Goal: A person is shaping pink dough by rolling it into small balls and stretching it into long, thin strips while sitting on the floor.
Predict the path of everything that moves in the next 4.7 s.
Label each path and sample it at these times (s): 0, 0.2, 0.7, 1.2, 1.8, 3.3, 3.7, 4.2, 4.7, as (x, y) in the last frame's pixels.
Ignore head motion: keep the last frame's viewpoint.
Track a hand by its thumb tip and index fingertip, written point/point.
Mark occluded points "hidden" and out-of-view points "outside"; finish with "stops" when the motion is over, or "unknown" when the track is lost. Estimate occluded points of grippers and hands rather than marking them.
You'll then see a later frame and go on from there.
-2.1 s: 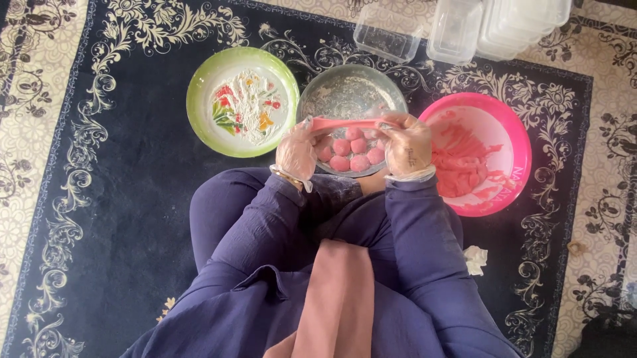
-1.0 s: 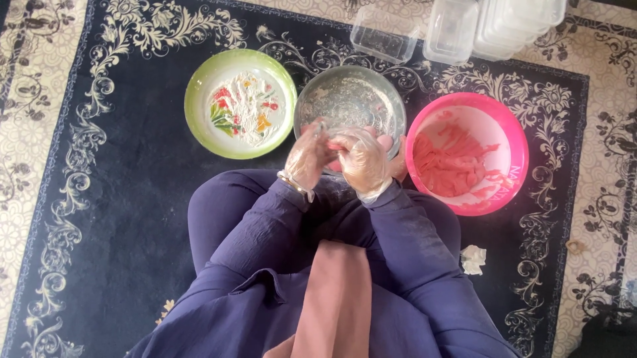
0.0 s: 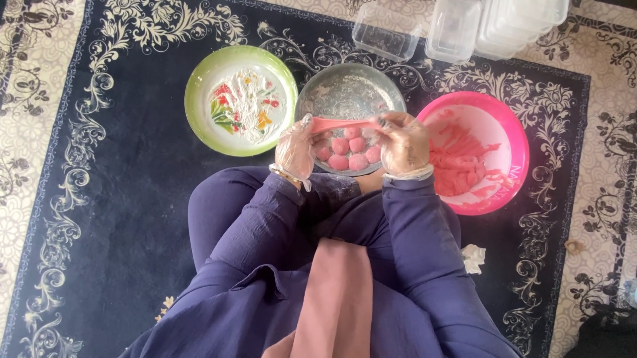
small piece of pink dough: (342, 123) (344, 115) (333, 133) (335, 147) (345, 119) (341, 130) (342, 136) (338, 133) (342, 144)
left hand: (310, 117)/(317, 118) (317, 113)/(335, 111) (333, 126)/(327, 132) (335, 133)/(335, 137) (320, 119)/(331, 117) (311, 119)/(313, 125) (344, 140)/(341, 135) (340, 132)/(339, 137) (336, 137)/(335, 140)
right hand: (375, 119)/(383, 114) (376, 112)/(378, 107) (350, 131)/(360, 103) (336, 140)/(329, 132) (375, 122)/(378, 108) (371, 130)/(374, 121) (344, 134)/(340, 131) (339, 138)/(341, 119) (350, 139)/(343, 135)

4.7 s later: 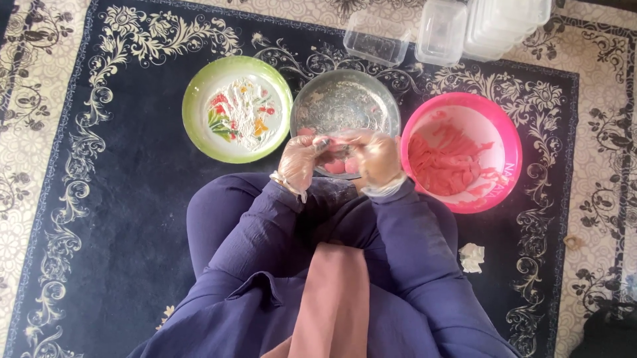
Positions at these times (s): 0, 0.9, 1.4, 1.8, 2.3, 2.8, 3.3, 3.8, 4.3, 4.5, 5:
small piece of pink dough: (336, 146) (329, 134) (328, 144) (335, 137) (334, 122) (327, 129) (327, 149) (337, 131) (329, 127) (322, 131) (331, 147)
left hand: (331, 140)/(330, 142) (335, 139)/(336, 129) (328, 133)/(329, 137) (317, 131)/(318, 136) (299, 126)/(309, 125) (324, 124)/(324, 127) (327, 135)/(327, 141) (306, 121)/(311, 129) (333, 136)/(329, 120) (321, 128)/(323, 125) (332, 138)/(335, 143)
right hand: (344, 141)/(337, 137) (329, 149)/(322, 127) (321, 151)/(323, 130) (343, 141)/(338, 135) (366, 124)/(372, 111) (335, 136)/(337, 121) (329, 145)/(322, 141) (368, 133)/(369, 122) (384, 127)/(356, 128) (341, 139)/(343, 126) (331, 147)/(323, 134)

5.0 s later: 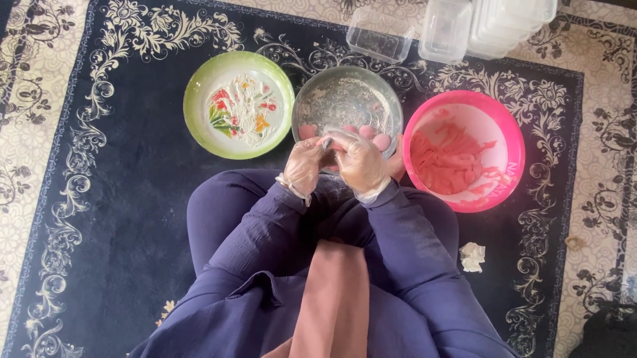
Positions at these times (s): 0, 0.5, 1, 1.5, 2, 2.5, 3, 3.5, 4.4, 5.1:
small piece of pink dough: (332, 146) (337, 128) (335, 124) (333, 138) (343, 135) (344, 119) (333, 133) (350, 142) (334, 137) (334, 124)
left hand: (333, 137)/(337, 142) (304, 121)/(311, 128) (329, 132)/(332, 122) (331, 133)/(335, 136) (331, 129)/(325, 140) (326, 124)/(330, 114) (334, 131)/(340, 129) (340, 136)/(336, 124) (328, 130)/(324, 130) (332, 136)/(332, 121)
right hand: (332, 146)/(325, 132) (366, 128)/(370, 117) (326, 146)/(342, 109) (331, 142)/(329, 120) (353, 136)/(349, 129) (359, 126)/(362, 110) (347, 135)/(346, 117) (336, 136)/(338, 135) (342, 137)/(346, 125) (326, 144)/(327, 119)

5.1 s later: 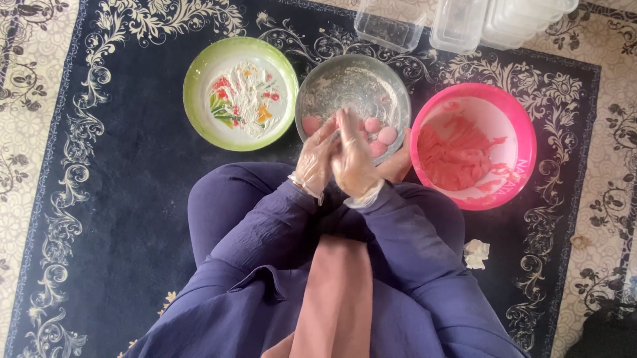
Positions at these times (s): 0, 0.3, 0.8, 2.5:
small piece of pink dough: (339, 121) (326, 127) (340, 141) (340, 142)
left hand: (337, 134)/(338, 117) (334, 125)/(335, 120) (339, 129)/(338, 132) (359, 147)/(341, 141)
right hand: (330, 142)/(333, 116) (350, 126)/(358, 100) (341, 134)/(338, 136) (359, 121)/(350, 106)

